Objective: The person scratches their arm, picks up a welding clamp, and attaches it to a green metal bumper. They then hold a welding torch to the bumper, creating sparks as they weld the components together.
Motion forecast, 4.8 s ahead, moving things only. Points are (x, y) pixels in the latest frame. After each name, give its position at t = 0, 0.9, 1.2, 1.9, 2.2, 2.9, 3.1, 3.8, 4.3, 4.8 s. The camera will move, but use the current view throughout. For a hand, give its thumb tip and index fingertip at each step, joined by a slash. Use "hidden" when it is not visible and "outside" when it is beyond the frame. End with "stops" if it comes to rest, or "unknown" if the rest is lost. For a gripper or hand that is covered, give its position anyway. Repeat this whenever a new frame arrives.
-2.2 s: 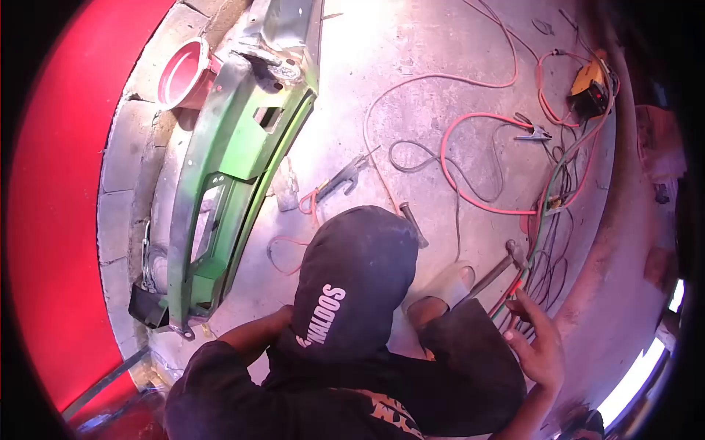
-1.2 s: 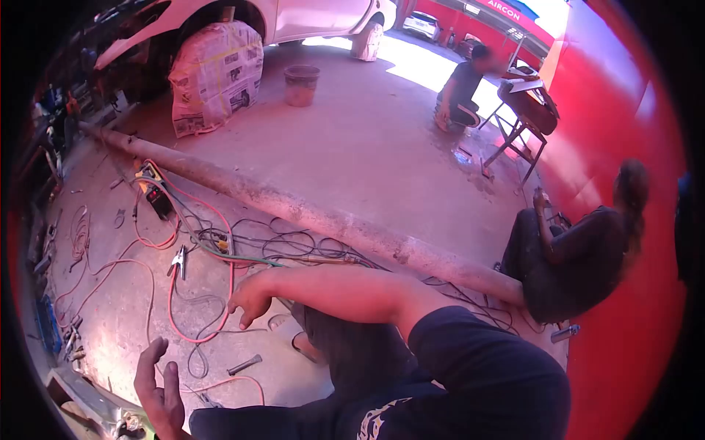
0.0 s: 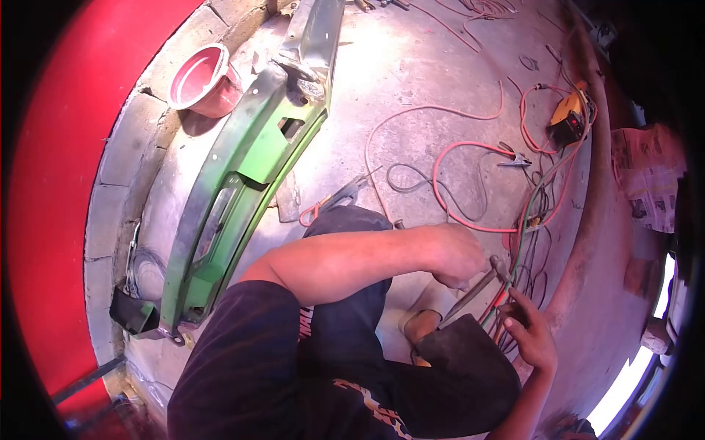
left hand: (460, 287)/(465, 271) (462, 286)/(468, 271) (471, 293)/(474, 279) (475, 299)/(494, 274) (471, 300)/(491, 273) (465, 293)/(484, 268) (465, 292)/(482, 268) (469, 278)/(478, 252) stops

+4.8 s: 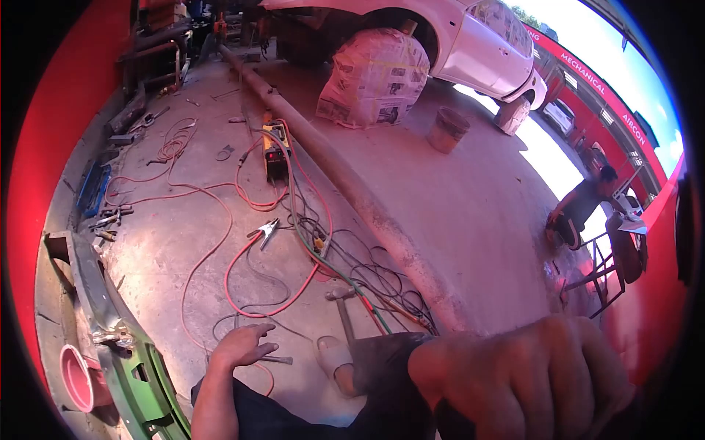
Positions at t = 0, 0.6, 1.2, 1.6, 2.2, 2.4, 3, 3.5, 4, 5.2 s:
left hand: (276, 348)/(270, 327) (276, 348)/(273, 328) (308, 340)/(307, 315) outside/(482, 411) (438, 410)/(439, 364) (438, 432)/(452, 387) (443, 422)/(449, 393) outside/(450, 410) (445, 426)/(450, 391) (443, 405)/(449, 387)

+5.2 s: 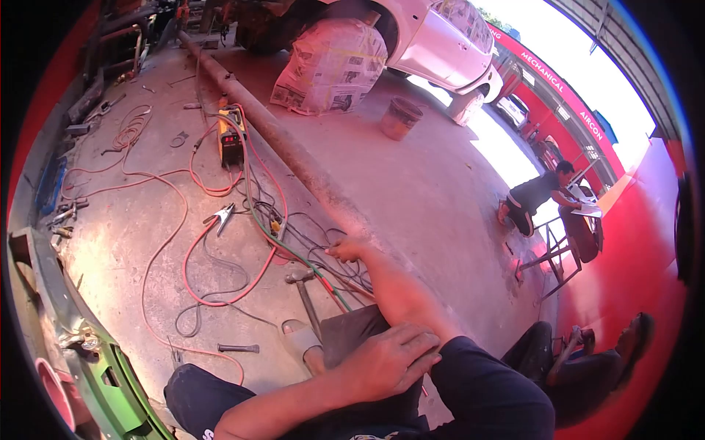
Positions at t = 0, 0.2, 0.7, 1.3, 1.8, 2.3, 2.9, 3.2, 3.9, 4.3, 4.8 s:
left hand: (433, 361)/(436, 342) (425, 363)/(435, 346) (416, 345)/(430, 329) (420, 355)/(439, 340) (416, 357)/(426, 343) (414, 342)/(425, 323) (419, 350)/(427, 332) (421, 360)/(432, 340) (417, 369)/(429, 349) (415, 356)/(425, 326) (411, 363)/(421, 336)
right hand: (324, 253)/(331, 253) (322, 253)/(330, 254) (317, 255)/(330, 259) (317, 256)/(327, 255) (315, 257)/(324, 256) (320, 256)/(328, 256) (317, 260)/(328, 259) (316, 254)/(330, 258) (312, 262)/(321, 256) stops

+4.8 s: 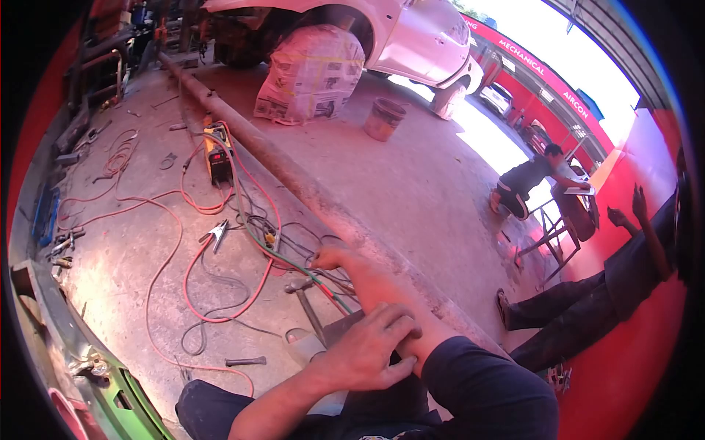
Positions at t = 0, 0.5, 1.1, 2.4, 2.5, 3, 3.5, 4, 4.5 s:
left hand: (410, 358)/(417, 331) (413, 348)/(416, 315) (423, 354)/(406, 326) (419, 347)/(407, 323) (420, 344)/(408, 316) (418, 345)/(408, 319) (415, 341)/(402, 322) stops

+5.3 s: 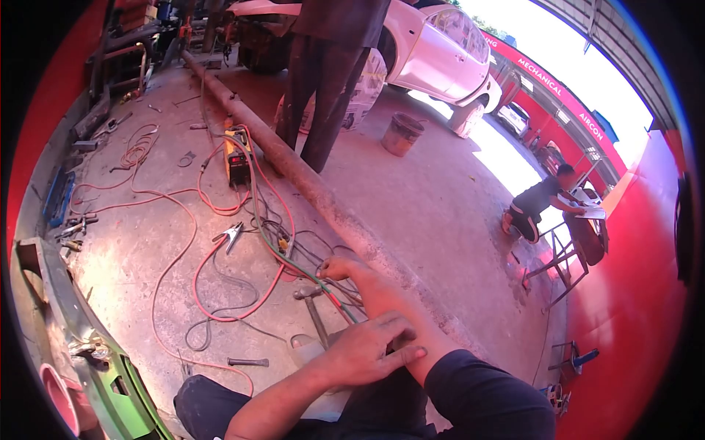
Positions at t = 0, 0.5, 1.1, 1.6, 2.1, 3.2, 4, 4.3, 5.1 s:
left hand: (420, 353)/(409, 334) (421, 360)/(411, 338) (419, 355)/(407, 337) (423, 353)/(411, 330) (420, 348)/(411, 325) (428, 377)/(432, 346) (428, 373)/(419, 343) (420, 347)/(410, 327) (413, 333)/(400, 316)

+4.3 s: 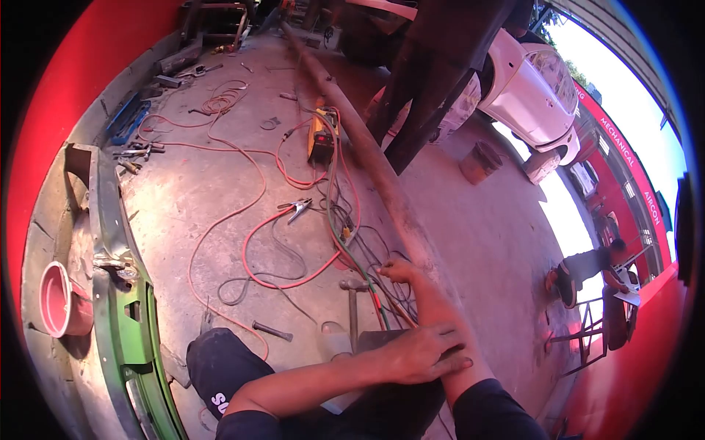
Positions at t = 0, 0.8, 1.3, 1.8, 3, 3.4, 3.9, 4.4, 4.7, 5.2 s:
left hand: (465, 365)/(460, 344) (463, 350)/(454, 331) (463, 344)/(452, 330) (467, 356)/(455, 344) (463, 352)/(454, 332) (473, 381)/(465, 366) (461, 347)/(451, 331) (472, 401)/(472, 376) (435, 343)/(450, 334) (438, 354)/(455, 347)

